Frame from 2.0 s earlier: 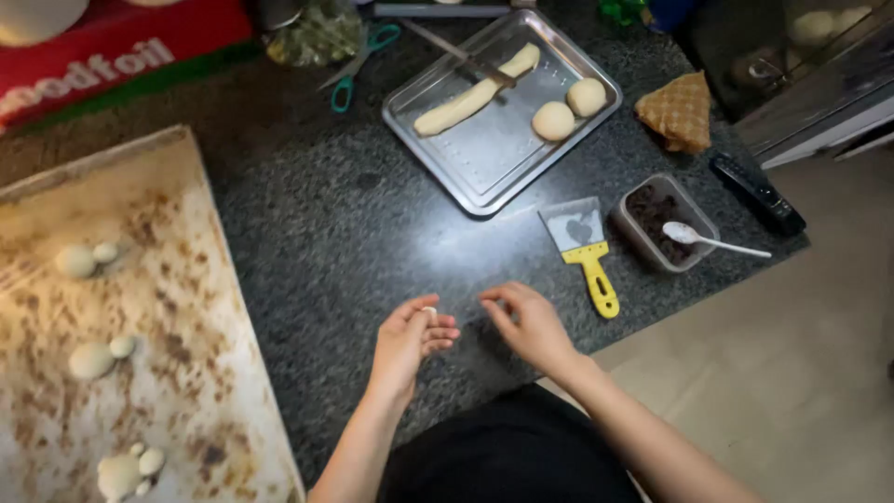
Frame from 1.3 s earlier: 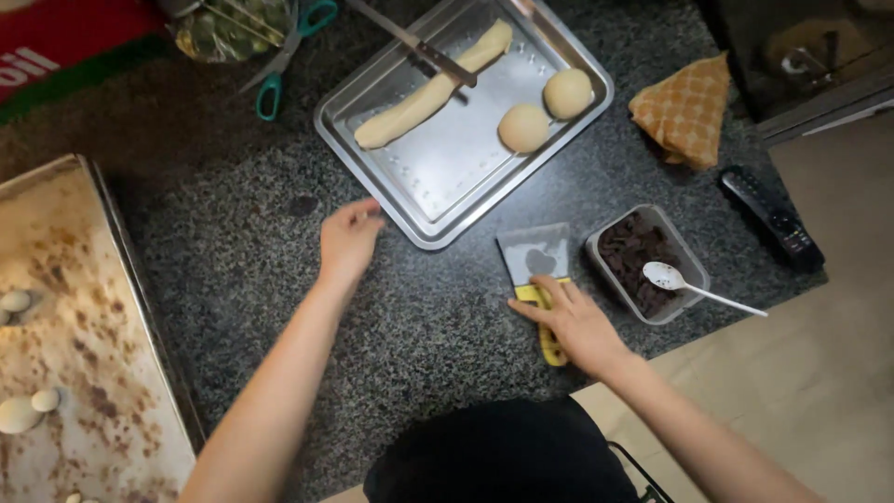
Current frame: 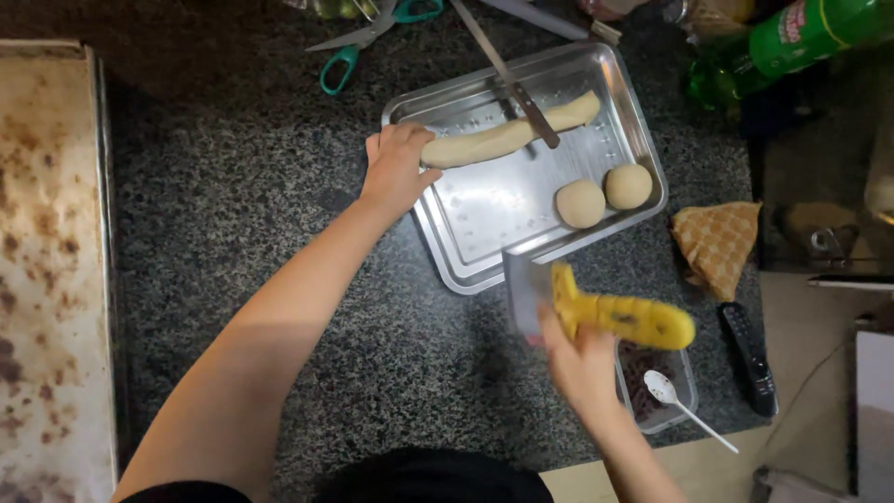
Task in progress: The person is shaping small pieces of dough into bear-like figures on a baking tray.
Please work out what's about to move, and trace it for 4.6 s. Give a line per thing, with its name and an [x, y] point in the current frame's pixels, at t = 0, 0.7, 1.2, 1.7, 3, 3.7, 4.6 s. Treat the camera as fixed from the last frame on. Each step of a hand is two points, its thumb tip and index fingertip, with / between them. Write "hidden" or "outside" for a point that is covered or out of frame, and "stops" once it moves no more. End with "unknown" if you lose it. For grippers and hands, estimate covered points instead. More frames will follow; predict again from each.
yellow-handled dough scraper: [570, 303] [467, 152] [478, 174] [481, 173] [410, 386] outside outside
small cut chunk of dough: hidden hidden hidden hidden [242, 419] outside outside
left hand: [437, 179]/[434, 139] [428, 174]/[426, 164] [433, 191]/[430, 176] [444, 199]/[436, 170] [214, 433]/[254, 392] outside outside
right hand: [546, 313]/[545, 308] [455, 170]/[470, 190] [467, 193]/[477, 191] [473, 187]/[483, 192] [424, 390]/[393, 352] outside outside

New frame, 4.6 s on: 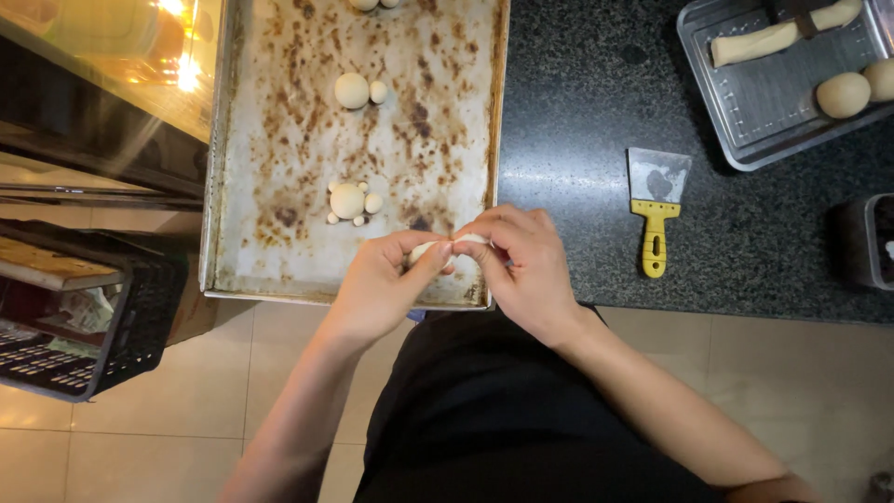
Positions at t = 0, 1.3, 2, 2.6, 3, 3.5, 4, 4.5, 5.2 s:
small cut chunk of dough: [430, 251] [427, 273] [432, 277] [431, 283] [421, 286] [424, 291] [416, 288] [422, 297] [401, 263]
tiny dough ball: hidden [458, 222] [463, 223] [456, 233] [454, 228] [451, 240] [448, 230] [448, 243] [454, 231]
left hand: [449, 251]/[459, 254] [438, 221]/[434, 209] [446, 230]/[452, 216] [435, 222]/[457, 243] [438, 228]/[442, 222] [428, 226]/[442, 221] [430, 227]/[442, 224] [428, 229]/[446, 228] [453, 246]/[440, 214]
right hand: [460, 247]/[458, 242] [469, 238]/[452, 208] [477, 230]/[460, 213] [468, 242]/[460, 236] [465, 241]/[449, 225] [466, 238]/[451, 228] [468, 235]/[458, 233] [464, 242]/[449, 239] [474, 234]/[456, 235]

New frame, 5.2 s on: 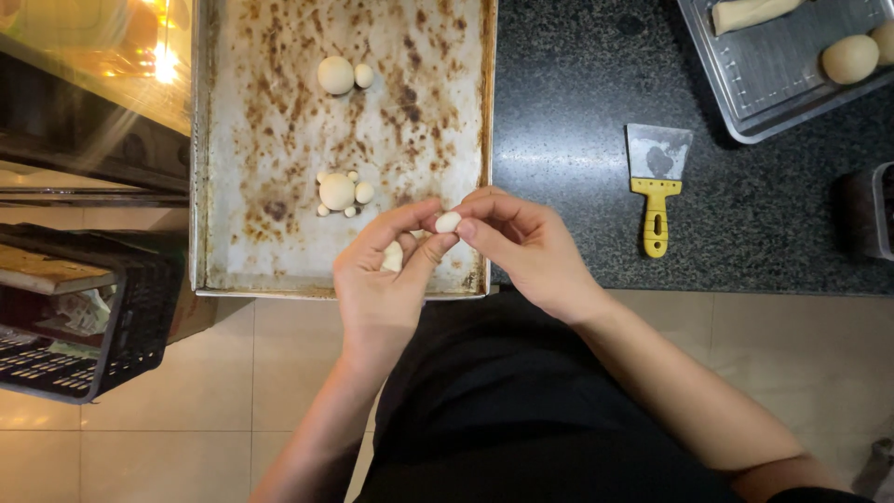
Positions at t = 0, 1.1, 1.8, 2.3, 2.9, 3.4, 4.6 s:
small cut chunk of dough: [393, 257] [411, 270] hidden hidden hidden [432, 292] [428, 294]
tiny dough ball: [447, 222] [453, 215] [454, 211] [445, 209] [462, 216] [470, 215] [469, 229]
left hand: [446, 238]/[432, 205] [449, 229]/[452, 219] [453, 229]/[483, 233] [443, 222]/[479, 225] [457, 234]/[468, 226] [448, 227]/[470, 225] [447, 237]/[466, 243]
right hand: [467, 225]/[448, 226] [465, 224]/[467, 220] [461, 225]/[484, 209] [459, 232]/[465, 217] [467, 226]/[451, 197] [482, 225]/[457, 205] [464, 258]/[441, 219]

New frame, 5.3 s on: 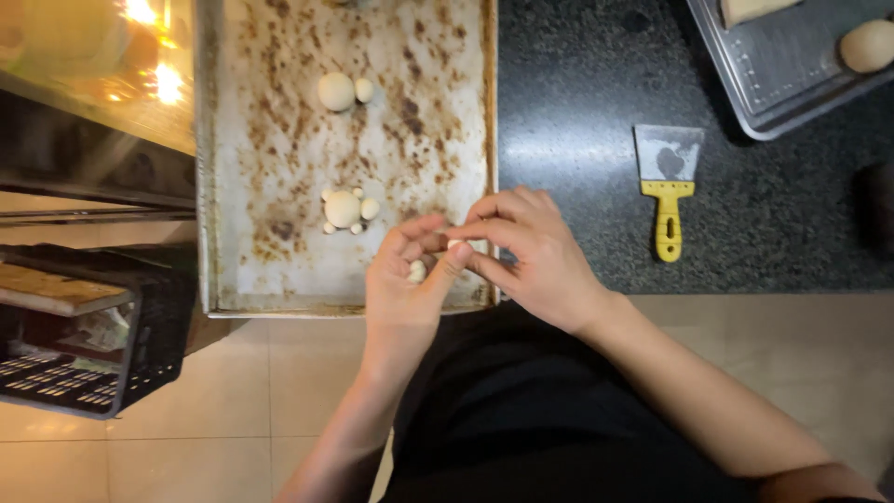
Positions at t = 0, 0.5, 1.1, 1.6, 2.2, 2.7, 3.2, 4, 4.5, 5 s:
small cut chunk of dough: [416, 271] [322, 178] hidden hidden [392, 172] [484, 216] [481, 242] [450, 249] [463, 249] [456, 264]
tiny dough ball: [455, 245] [337, 144] [340, 111] stops
tiny dough ball: hidden hidden hidden hidden hidden hidden hidden [498, 225] [511, 211] [493, 232]
left hand: [463, 247]/[446, 219] [349, 154]/[333, 136] [345, 117]/[335, 114] [342, 121]/[324, 112] [366, 147]/[382, 133] [457, 223]/[464, 180] [471, 234]/[485, 207] [474, 238]/[479, 243] [463, 225]/[480, 208] [459, 212]/[477, 207]
right hand: [459, 260]/[454, 235] [472, 245]/[476, 184] [480, 241]/[481, 189] [482, 247]/[480, 197] [487, 225]/[481, 210] [487, 228]/[488, 205] [477, 272]/[471, 202] [489, 235]/[486, 232] [508, 219]/[505, 182] [495, 246]/[497, 230]

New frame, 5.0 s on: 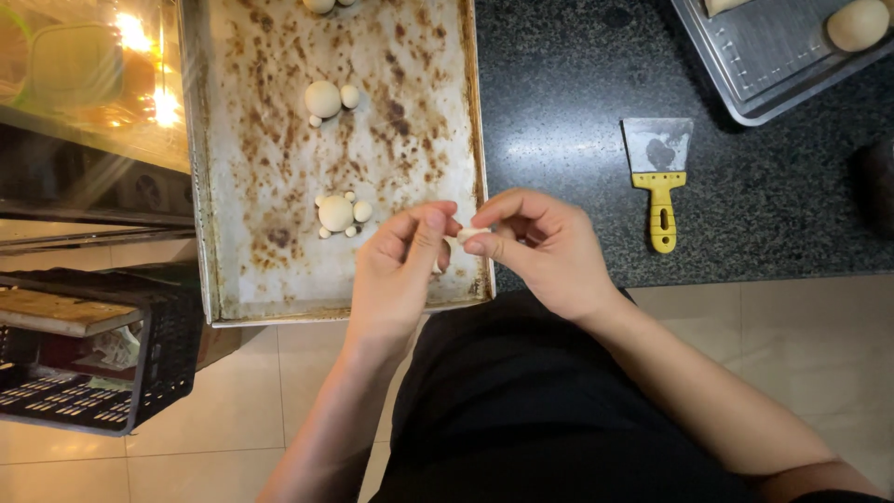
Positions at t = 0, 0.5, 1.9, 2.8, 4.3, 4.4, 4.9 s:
small cut chunk of dough: [437, 267] hidden [405, 262] hidden hidden hidden [419, 274]
tiny dough ball: [472, 233] [462, 234] [453, 224] [454, 230] [443, 223] [433, 222] [452, 229]
left hand: [436, 216]/[456, 210] [440, 221]/[447, 209] [439, 235]/[446, 218] [425, 227]/[453, 230] [447, 236]/[460, 222] [438, 234]/[455, 225] [457, 241]/[463, 224]
right hand: [475, 247]/[476, 231] [477, 240]/[470, 203] [471, 230]/[456, 223] [471, 236]/[464, 242] [457, 240]/[457, 225] [457, 242]/[453, 227] [468, 236]/[448, 213]

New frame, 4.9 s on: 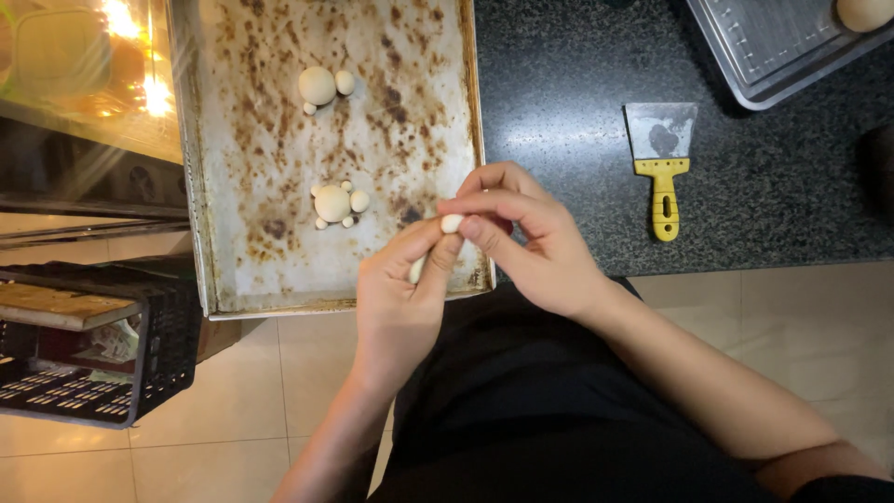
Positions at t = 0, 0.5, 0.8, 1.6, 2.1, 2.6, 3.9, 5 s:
small cut chunk of dough: [418, 268] [439, 287] [412, 270] [440, 291] [425, 277] [409, 264] hidden hidden
tiny dough ball: [451, 222] [466, 226] [472, 227] [463, 240] [462, 230] [458, 237] [347, 93] hidden
left hand: [457, 235]/[462, 216] [447, 234]/[467, 236] [456, 239]/[469, 230] [447, 243]/[468, 249] [442, 239]/[466, 233] [458, 247]/[440, 206] [354, 102]/[335, 100] [348, 103]/[353, 88]
right hand: [468, 229]/[447, 206] [477, 243]/[454, 213] [471, 240]/[462, 213] [473, 256]/[448, 230] [467, 249]/[455, 219] [463, 251]/[454, 225] [479, 236]/[471, 196] [474, 239]/[467, 210]

